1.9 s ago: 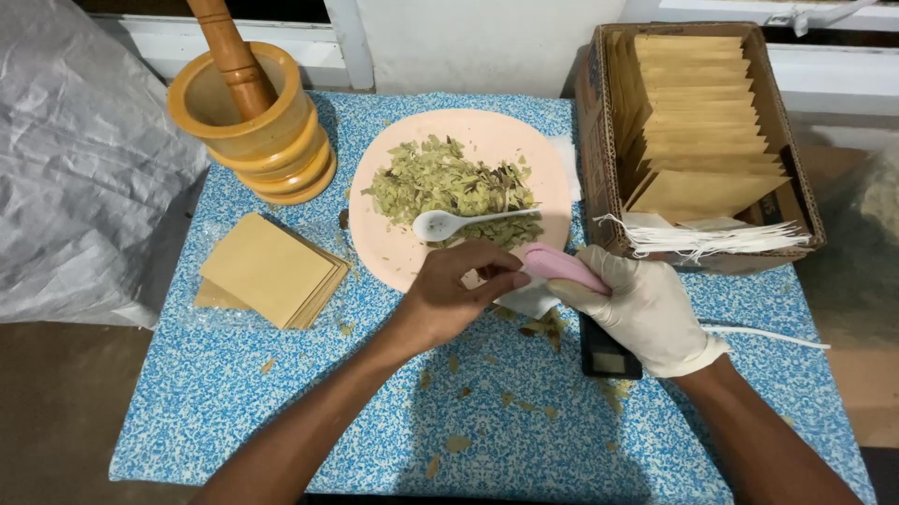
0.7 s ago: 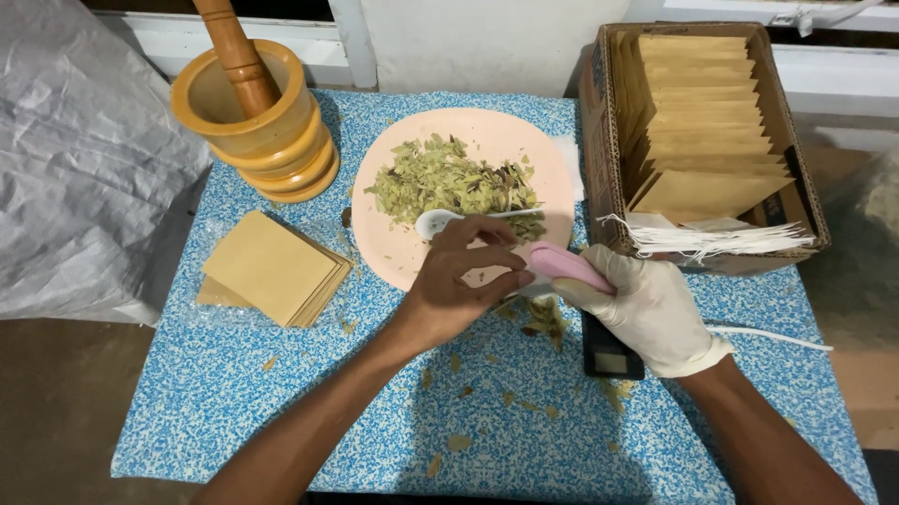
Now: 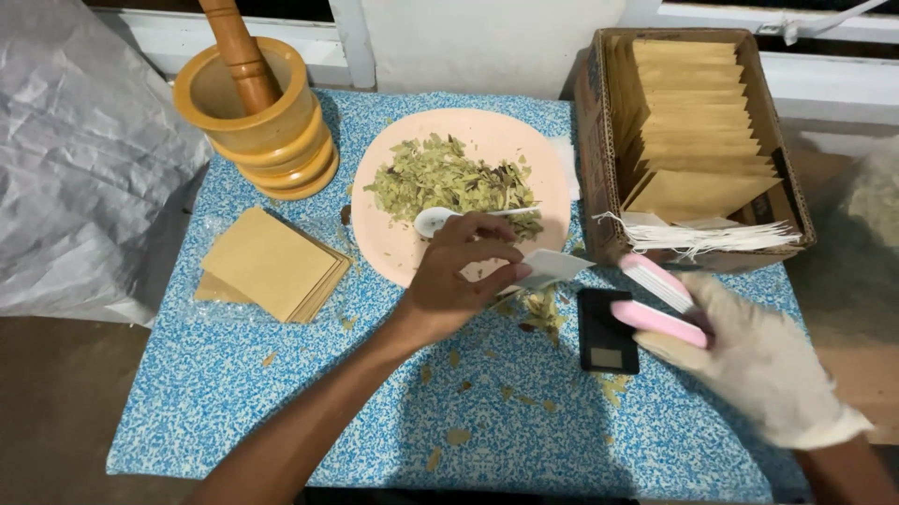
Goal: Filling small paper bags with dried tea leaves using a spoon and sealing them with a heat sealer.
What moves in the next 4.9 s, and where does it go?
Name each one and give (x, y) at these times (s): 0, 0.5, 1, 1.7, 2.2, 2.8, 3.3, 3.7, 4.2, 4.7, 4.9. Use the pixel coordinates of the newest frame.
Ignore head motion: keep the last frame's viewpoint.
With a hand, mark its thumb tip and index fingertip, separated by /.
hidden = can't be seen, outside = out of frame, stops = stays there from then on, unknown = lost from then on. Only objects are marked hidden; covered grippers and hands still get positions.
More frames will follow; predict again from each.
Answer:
pink heat sealer: (677, 314) (718, 343) (707, 343) (741, 354) stops
small white tea bag: (549, 268) (546, 263) (544, 262) (541, 253) (538, 259) (537, 257) (534, 272) (532, 277) (537, 277) (538, 276) (533, 261)
left hand: (523, 271)/(522, 259) (516, 268)/(518, 253) (517, 266)/(518, 252) (516, 262)/(517, 245) (508, 252)/(516, 249) (509, 250)/(517, 247) (513, 267)/(521, 265) (518, 270)/(523, 266) (524, 272)/(529, 272) (515, 264)/(524, 258) (513, 252)/(513, 239)
right hand: (635, 337)/(666, 290) (688, 371)/(693, 296) (676, 370)/(699, 282) (540, 271)/(536, 220) (521, 272)/(536, 248) (519, 268)/(536, 241) (518, 274)/(532, 252) (523, 273)/(538, 269) (530, 269)/(548, 269) (515, 290)/(539, 250) (523, 275)/(542, 228)

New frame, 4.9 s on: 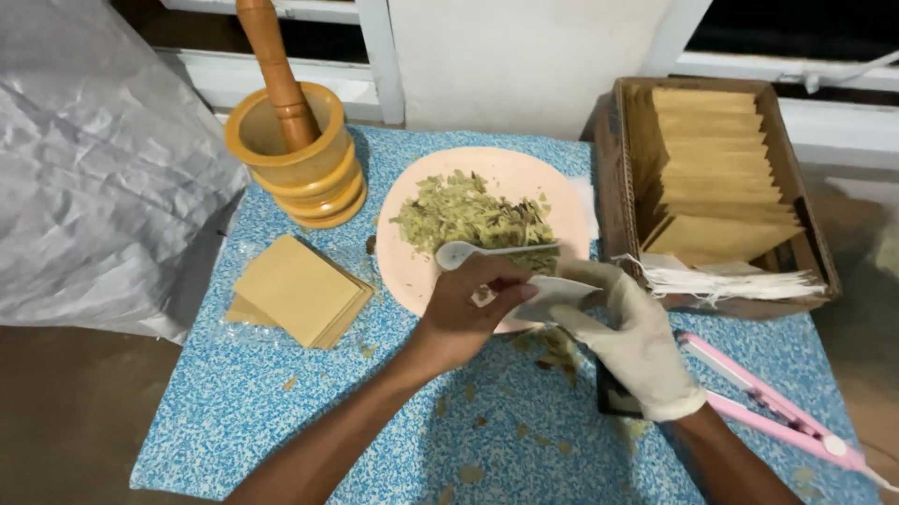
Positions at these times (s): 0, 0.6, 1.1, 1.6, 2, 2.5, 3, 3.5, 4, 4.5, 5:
small white tea bag: (552, 297) (550, 303) (546, 309) (509, 255) (474, 223) (476, 221) (475, 221) (459, 209) (462, 215) (479, 229) (475, 239)
brown paper envelope: (295, 289) (295, 289) (295, 289) (295, 289) (295, 289) (294, 285) (300, 284) (341, 281) (489, 313) (551, 276) (540, 273)
left hand: (532, 288)/(532, 275) (543, 308)/(528, 259) (539, 313)/(546, 305) (506, 271)/(512, 260) (473, 240)/(480, 234) (478, 239)/(478, 234) (475, 238)/(475, 236) (456, 225)/(461, 220) (460, 229)/(462, 226) (478, 244)/(480, 248) (490, 254)/(487, 253)
right hand: (542, 311)/(562, 265) (541, 309)/(552, 293) (530, 315)/(536, 299) (528, 306)/(549, 295) (443, 321)/(432, 328) (429, 301)/(417, 303) (430, 295)/(420, 287) (442, 300)/(437, 281) (525, 300)/(525, 269) (600, 270)/(606, 245) (587, 274)/(609, 231)

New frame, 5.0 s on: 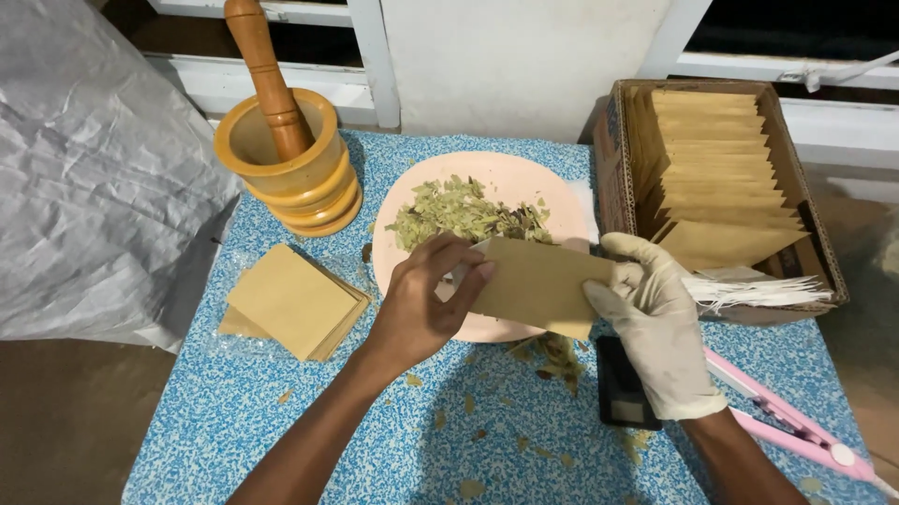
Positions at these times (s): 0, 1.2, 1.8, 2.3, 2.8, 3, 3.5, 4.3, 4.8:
small white tea bag: (473, 252) (484, 257) (478, 249) (466, 239) (476, 243) (505, 269) (509, 279) (525, 292) (528, 297)
brown paper envelope: (541, 286) (522, 309) (517, 306) (534, 278) (515, 347) (522, 361) (521, 353) (523, 363) (518, 369)
left hand: (489, 267)/(486, 266) (489, 273)/(487, 274) (484, 265)/(480, 268) (478, 255)/(477, 259) (480, 260)/(482, 263) (509, 296)/(509, 284) (507, 293)/(510, 292) (523, 309)/(525, 309) (521, 309)/(521, 316)
right hand: (589, 285)/(610, 240) (530, 342)/(543, 297) (529, 344)/(541, 299) (564, 296)/(567, 271) (538, 331)/(543, 298) (536, 336)/(541, 312) (542, 318)/(546, 297) (535, 322)/(538, 304) (533, 321)/(538, 304)

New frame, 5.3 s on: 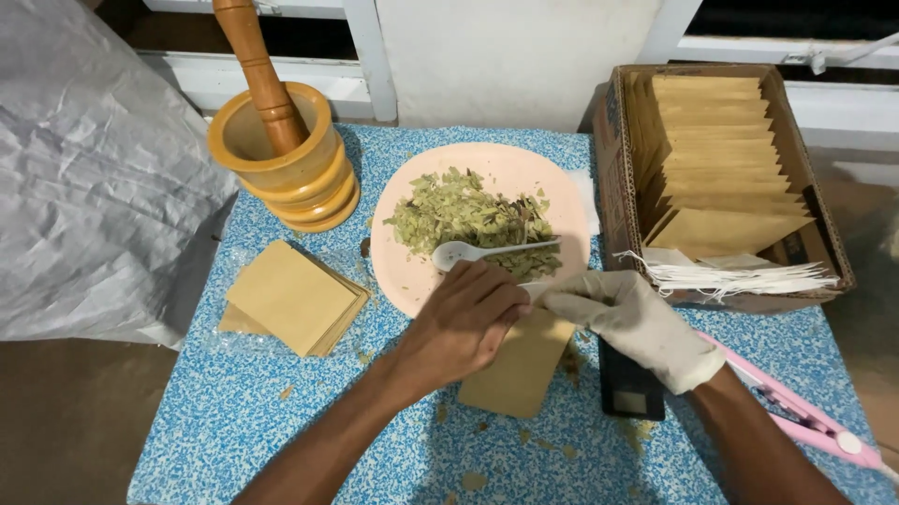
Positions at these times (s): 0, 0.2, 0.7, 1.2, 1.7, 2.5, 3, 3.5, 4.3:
right hand: (532, 309)/(526, 308) (544, 310)/(533, 305) (546, 320)/(534, 302) (537, 329)/(523, 306) (546, 324)/(534, 303) (539, 322)/(522, 319) (547, 312)/(523, 304) (538, 309)/(528, 324) (528, 310)/(521, 310)

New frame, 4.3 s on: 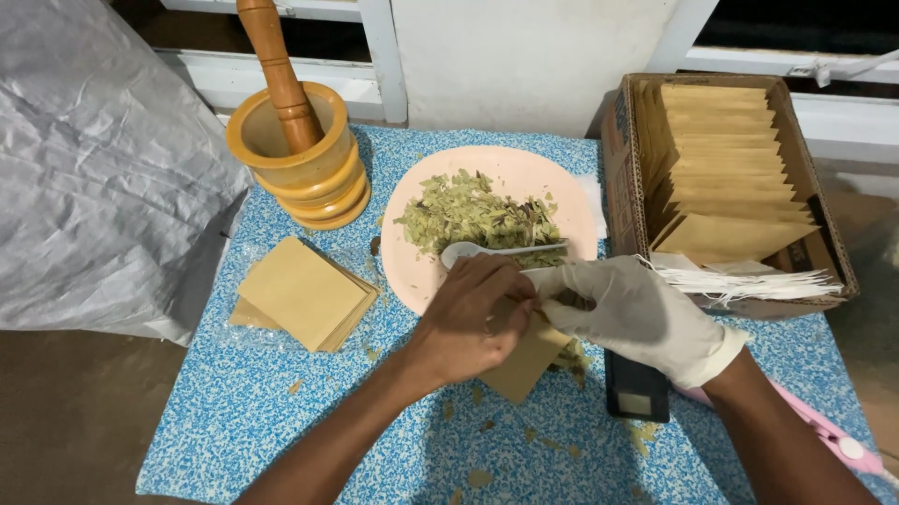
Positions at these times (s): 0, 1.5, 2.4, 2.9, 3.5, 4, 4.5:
small white tea bag: (537, 279) (473, 234) (492, 303) (492, 304) (461, 232) (454, 246) (455, 232)
brown paper envelope: (524, 353) (540, 250) (514, 264) (509, 264) (536, 248) stops
left hand: (528, 304)/(530, 299) (482, 248)/(480, 248) (513, 285)/(515, 288) (518, 282)/(515, 290) (479, 247)/(479, 257) (468, 238)/(475, 247) (465, 236)/(471, 242)
right hand: (538, 311)/(530, 310) (597, 272)/(598, 247) (554, 277)/(556, 277) (553, 279)/(537, 274) (603, 263)/(601, 245) (584, 265)/(589, 249) (579, 265)/(589, 258)

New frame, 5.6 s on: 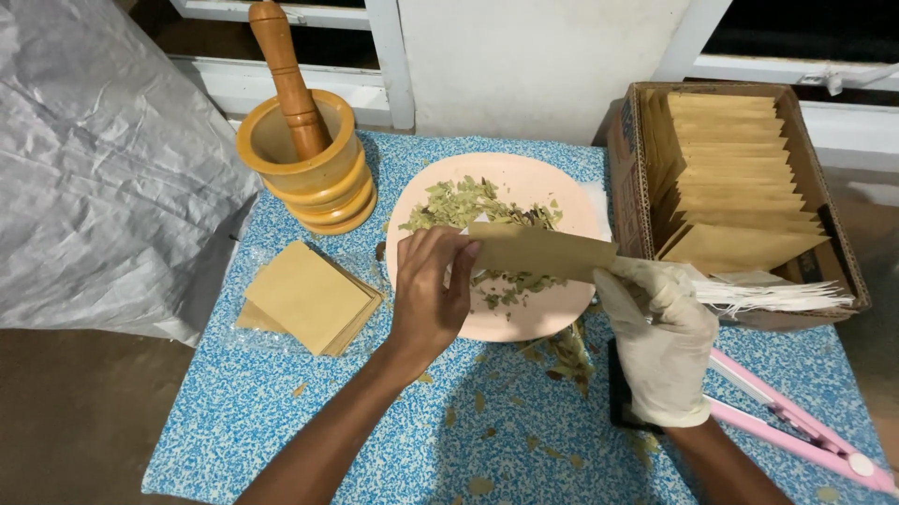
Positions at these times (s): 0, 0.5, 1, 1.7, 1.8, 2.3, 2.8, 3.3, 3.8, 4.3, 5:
small white tea bag: (476, 223) (471, 235) (493, 228) (489, 228) (490, 229) (494, 235) (488, 230) (478, 237) (478, 238) (473, 272) (491, 230)
brown paper envelope: (541, 252) (548, 256) (551, 262) (552, 266) (553, 267) (558, 274) (555, 270) (556, 267) (554, 270) (559, 264) (547, 278)
left hand: (472, 244)/(478, 252) (479, 246)/(486, 252) (483, 248)/(490, 255) (481, 249)/(488, 254) (484, 250)/(489, 254) (486, 253)/(492, 255) (486, 249)/(489, 252) (490, 253)/(490, 255) (488, 251)/(486, 255) (502, 264)/(488, 266) (484, 246)/(492, 245)
right hand: (595, 274)/(609, 259) (572, 278)/(589, 248) (562, 286)/(576, 261) (566, 290)/(569, 265) (591, 294)/(553, 274) (585, 302)/(550, 270) (556, 310)/(554, 274) (595, 305)/(544, 276) (589, 304)/(555, 279) (586, 288)/(557, 265) (572, 337)/(541, 298)

